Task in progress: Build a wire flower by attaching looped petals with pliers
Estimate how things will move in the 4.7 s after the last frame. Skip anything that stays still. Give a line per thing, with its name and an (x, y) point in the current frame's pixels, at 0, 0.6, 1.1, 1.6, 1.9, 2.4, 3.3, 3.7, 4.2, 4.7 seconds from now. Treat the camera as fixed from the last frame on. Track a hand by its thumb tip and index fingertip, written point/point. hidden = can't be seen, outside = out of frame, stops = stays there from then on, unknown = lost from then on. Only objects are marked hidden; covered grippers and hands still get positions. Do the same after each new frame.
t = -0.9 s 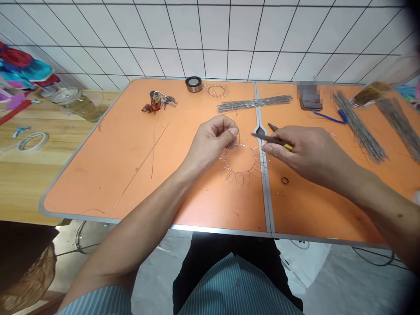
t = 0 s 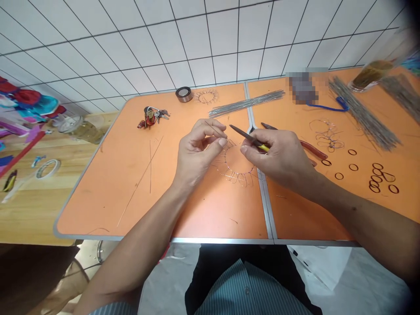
wire flower with looped petals: (238, 161) (237, 160) (236, 160) (232, 163) (232, 164) (232, 165) (232, 173) (228, 178) (231, 177) (226, 174)
yellow-handled needle-nose pliers: (253, 141) (255, 138) (253, 141) (247, 145) (246, 143) (247, 143) (261, 146) (254, 157) (255, 159) (263, 153)
right hand: (246, 148)/(247, 154) (245, 146)/(248, 152) (245, 147)/(248, 153) (238, 153)/(240, 158) (234, 153)/(236, 157) (235, 154)/(236, 156) (246, 152)/(260, 160) (241, 161)/(260, 168) (240, 164)/(260, 171) (252, 158)/(266, 164)

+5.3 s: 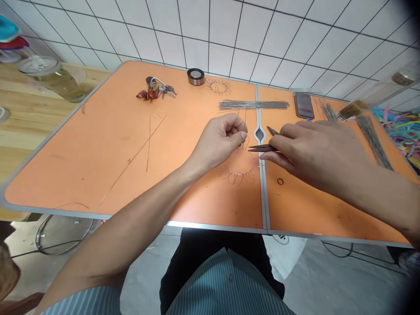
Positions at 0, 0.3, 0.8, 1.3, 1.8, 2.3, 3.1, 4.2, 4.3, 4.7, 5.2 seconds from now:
yellow-handled needle-nose pliers: (268, 149) (264, 148) (262, 150) (265, 150) (267, 149) (267, 150) (265, 138) (268, 144) stops
left hand: (247, 136)/(244, 138) (246, 137)/(245, 139) (251, 139)/(249, 141) (259, 139)/(250, 143) (263, 136)/(251, 141) (259, 138)/(252, 139) (256, 128)/(245, 129) (255, 126)/(245, 130) (255, 126)/(245, 131) (256, 128)/(247, 132) (256, 131)/(247, 134)
right hand: (261, 155)/(283, 155) (260, 153)/(282, 158) (258, 152)/(277, 162) (274, 148)/(282, 153) (269, 151)/(285, 154) (267, 152)/(285, 158) (256, 145)/(253, 151) (265, 149)/(284, 151) (267, 148)/(284, 151) (270, 146)/(278, 154) (270, 149)/(281, 153)

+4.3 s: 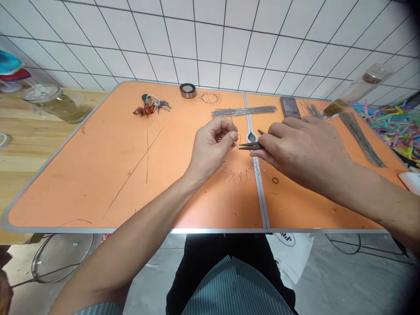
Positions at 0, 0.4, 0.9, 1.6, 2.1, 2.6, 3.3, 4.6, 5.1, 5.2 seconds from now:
yellow-handled needle-nose pliers: (258, 146) (255, 147) (256, 147) (251, 139) (254, 134) (252, 138) (251, 141) stops
left hand: (244, 131)/(235, 136) (244, 132)/(237, 137) (245, 135)/(238, 138) (242, 136)/(234, 136) (241, 149)/(239, 145) (244, 151)/(239, 154) (243, 151)/(239, 146) (238, 140)/(235, 143) stops
right hand: (258, 150)/(274, 151) (259, 147)/(268, 155) (261, 150)/(271, 153) (238, 144)/(244, 153) (243, 142)/(248, 147) (242, 145)/(245, 149) (243, 148)/(246, 154) (242, 153)/(244, 155) (240, 152)/(244, 156) (240, 146)/(245, 155)

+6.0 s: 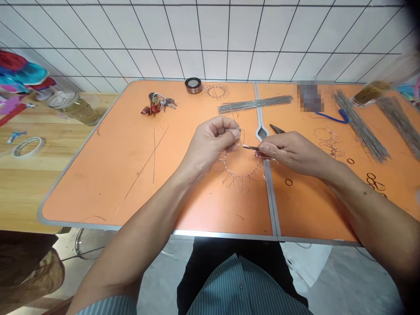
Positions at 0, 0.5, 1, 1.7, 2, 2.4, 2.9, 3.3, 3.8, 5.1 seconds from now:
left hand: (243, 132)/(237, 133) (248, 129)/(238, 132) (248, 137)/(243, 138) (251, 139)/(244, 139) (249, 140)/(244, 141) (244, 136)/(241, 138) (242, 138)/(240, 140) (244, 138)/(242, 140) (246, 132)/(239, 132) (250, 135)/(241, 134)
right hand: (256, 146)/(261, 161) (259, 143)/(259, 157) (260, 148)/(267, 158) (260, 149)/(266, 157) (260, 151)/(266, 158) (266, 149)/(275, 155) (256, 150)/(281, 158) (259, 150)/(281, 159) unknown

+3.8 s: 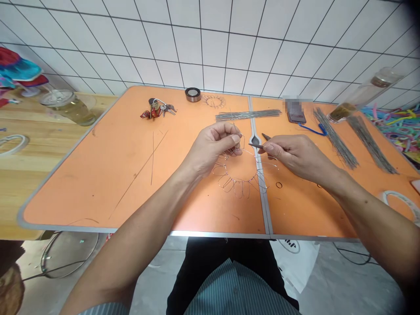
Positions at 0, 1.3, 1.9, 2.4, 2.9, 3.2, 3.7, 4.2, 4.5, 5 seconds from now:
yellow-handled needle-nose pliers: hidden (256, 154) (257, 154) (263, 148) (256, 152) stops

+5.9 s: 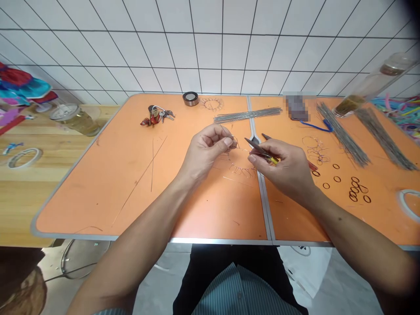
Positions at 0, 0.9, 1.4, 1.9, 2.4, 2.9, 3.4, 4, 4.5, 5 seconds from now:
wire flower with looped petals: (239, 161) (240, 164) (237, 165) (237, 165) (237, 166) (231, 162) (232, 165) (236, 175) (236, 183) (235, 185)
yellow-handled needle-nose pliers: (264, 153) (265, 153) (264, 153) (264, 153) (263, 153) (276, 155) hidden hidden hidden (283, 179)
left hand: (240, 139)/(231, 139) (237, 139)/(231, 143) (232, 135)/(227, 140) (234, 136)/(228, 140) (232, 135)/(225, 140) (223, 133)/(217, 136) (225, 135)/(220, 138) (235, 142)/(230, 146) (241, 153)/(236, 155) (243, 158)/(239, 159)
right hand: (252, 156)/(254, 161) (255, 157)/(257, 165) (252, 156)/(254, 163) (251, 157)/(254, 163) (249, 158)/(252, 164) (268, 156)/(272, 163) (252, 147)/(249, 151) (240, 156)/(239, 163) (251, 141)/(240, 141) (255, 142)/(242, 150)

